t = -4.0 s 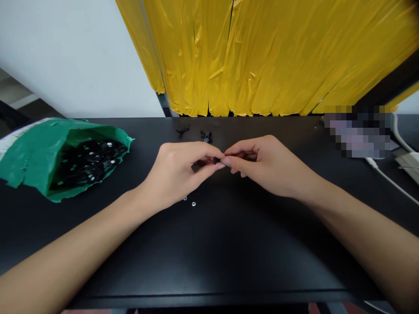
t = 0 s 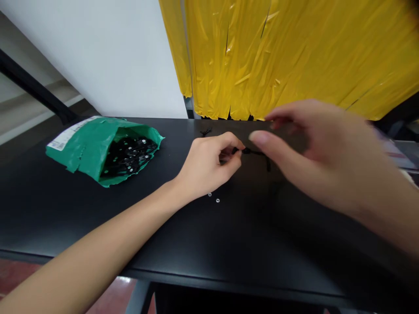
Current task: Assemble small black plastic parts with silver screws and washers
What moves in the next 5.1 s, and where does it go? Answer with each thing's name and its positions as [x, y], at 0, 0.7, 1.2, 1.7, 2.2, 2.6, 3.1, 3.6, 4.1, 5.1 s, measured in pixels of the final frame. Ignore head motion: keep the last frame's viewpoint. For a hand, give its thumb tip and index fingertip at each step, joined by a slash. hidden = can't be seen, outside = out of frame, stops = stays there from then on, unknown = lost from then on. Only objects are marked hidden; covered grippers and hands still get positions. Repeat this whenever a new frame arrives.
small black plastic link assembly: [241, 151] [243, 153] [241, 151] [243, 147] [243, 145] [246, 146] [250, 152] [246, 150] [242, 151] [240, 153]
left hand: [236, 154]/[242, 156] [245, 157]/[244, 154] [242, 155]/[243, 152] [249, 153]/[244, 147] [247, 151]/[251, 145] [243, 150]/[254, 141] [246, 159]/[262, 151] [247, 156]/[251, 149] [245, 156]/[246, 151] [244, 160]/[245, 155]
right hand: [255, 152]/[267, 138] [245, 158]/[252, 169] [247, 152]/[248, 157] [249, 149]/[252, 159] [252, 149]/[253, 161] [250, 151]/[256, 166] [253, 152]/[256, 164] [249, 155]/[255, 164] [250, 154]/[245, 161] [243, 161]/[246, 162]

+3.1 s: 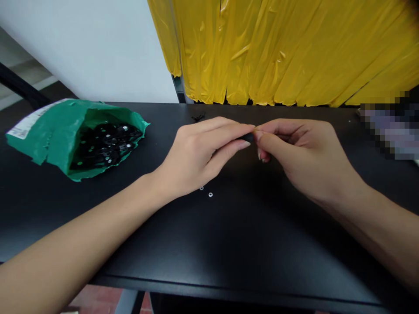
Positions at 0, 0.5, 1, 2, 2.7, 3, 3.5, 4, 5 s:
small black plastic link assembly: [247, 137] [242, 135] [238, 137] [235, 139] [242, 146] [249, 144] [250, 137] [244, 132] [250, 141]
left hand: [242, 145]/[262, 135] [244, 142]/[248, 133] [241, 143]/[242, 136] [240, 147]/[240, 141] [251, 163]/[239, 144] [254, 152]/[243, 137] [262, 124]/[250, 132] [249, 134]/[248, 143] [253, 148]/[242, 162]
right hand: [250, 137]/[254, 151] [246, 141]/[253, 152] [247, 140]/[241, 148] [238, 148]/[242, 150] [239, 156]/[251, 170] [248, 141]/[255, 166] [249, 135]/[240, 155] [258, 130]/[265, 146] [245, 143]/[263, 167]

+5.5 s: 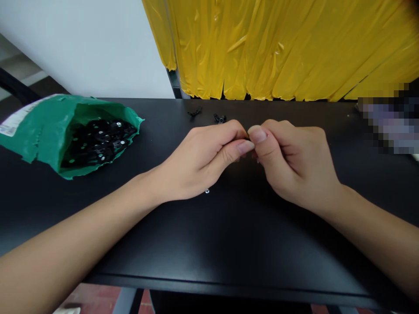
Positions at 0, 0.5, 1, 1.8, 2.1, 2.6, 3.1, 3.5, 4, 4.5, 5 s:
small black plastic link assembly: [249, 138] [250, 139] [247, 139] [208, 101] [202, 96] [200, 106] [203, 105] [206, 109] [209, 113] [222, 118] [225, 120]
small silver washer: [199, 175] [199, 175] [199, 175] [199, 175] [199, 175] [199, 175] [199, 175] [198, 176] [214, 143] [227, 114] [226, 113]
left hand: [255, 143]/[243, 159] [254, 145]/[243, 161] [249, 146]/[238, 162] [210, 105]/[207, 115] [202, 101]/[199, 110] [198, 110]/[203, 110] [202, 109]/[204, 113] [204, 114]/[206, 117] [210, 118]/[207, 123] [224, 125]/[221, 132] [227, 128]/[225, 134]
right hand: [244, 135]/[256, 165] [254, 131]/[263, 166] [248, 132]/[257, 165] [242, 136]/[241, 138] [222, 159]/[202, 152] [211, 146]/[204, 153] [203, 168]/[207, 174] [205, 170]/[204, 179] [224, 147]/[217, 148] [233, 117]/[225, 120] [227, 118]/[225, 116]

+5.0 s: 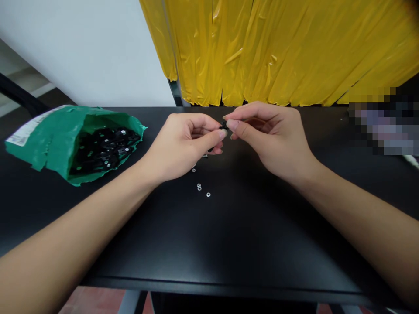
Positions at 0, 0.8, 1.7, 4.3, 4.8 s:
right hand: [226, 125]/[224, 124] [226, 128]/[228, 124] [220, 136]/[217, 132] unknown

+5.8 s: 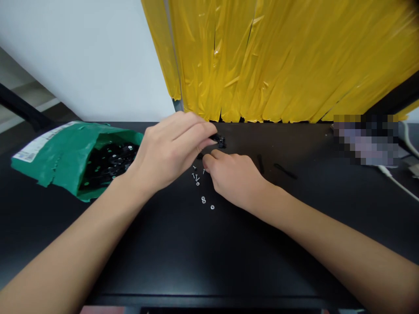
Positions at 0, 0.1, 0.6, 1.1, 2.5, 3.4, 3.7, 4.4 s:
small black plastic link assembly: [215, 137] [217, 139] [216, 139] [228, 148] [233, 155] stops
small silver screw: [204, 172] [204, 172] [204, 172] [232, 136] hidden [242, 152] [243, 153] [244, 155]
left hand: [210, 141]/[220, 137] [211, 143]/[220, 139] [207, 140]/[217, 137] [224, 153]/[224, 149] [230, 159]/[226, 154] [233, 162]/[228, 157] [232, 162]/[230, 159] [228, 160]/[231, 156]
right hand: [214, 165]/[211, 169] [213, 164]/[210, 167] [211, 168]/[209, 171] [235, 143]/[233, 140] [232, 150]/[232, 152] [236, 151]/[234, 150] [234, 157]/[239, 155] [235, 150]/[233, 151]

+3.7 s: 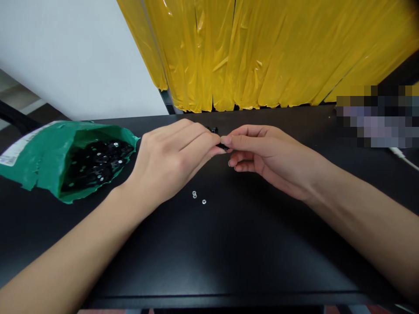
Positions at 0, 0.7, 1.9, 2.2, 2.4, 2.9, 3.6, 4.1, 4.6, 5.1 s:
right hand: [217, 146]/[226, 144] [219, 139]/[219, 140] [221, 140]/[222, 144] [223, 136]/[219, 140] [221, 139]/[225, 147] [220, 136]/[219, 143] [219, 143]/[221, 148] [219, 140]/[222, 142] [217, 145]/[224, 148] [220, 141]/[222, 144]

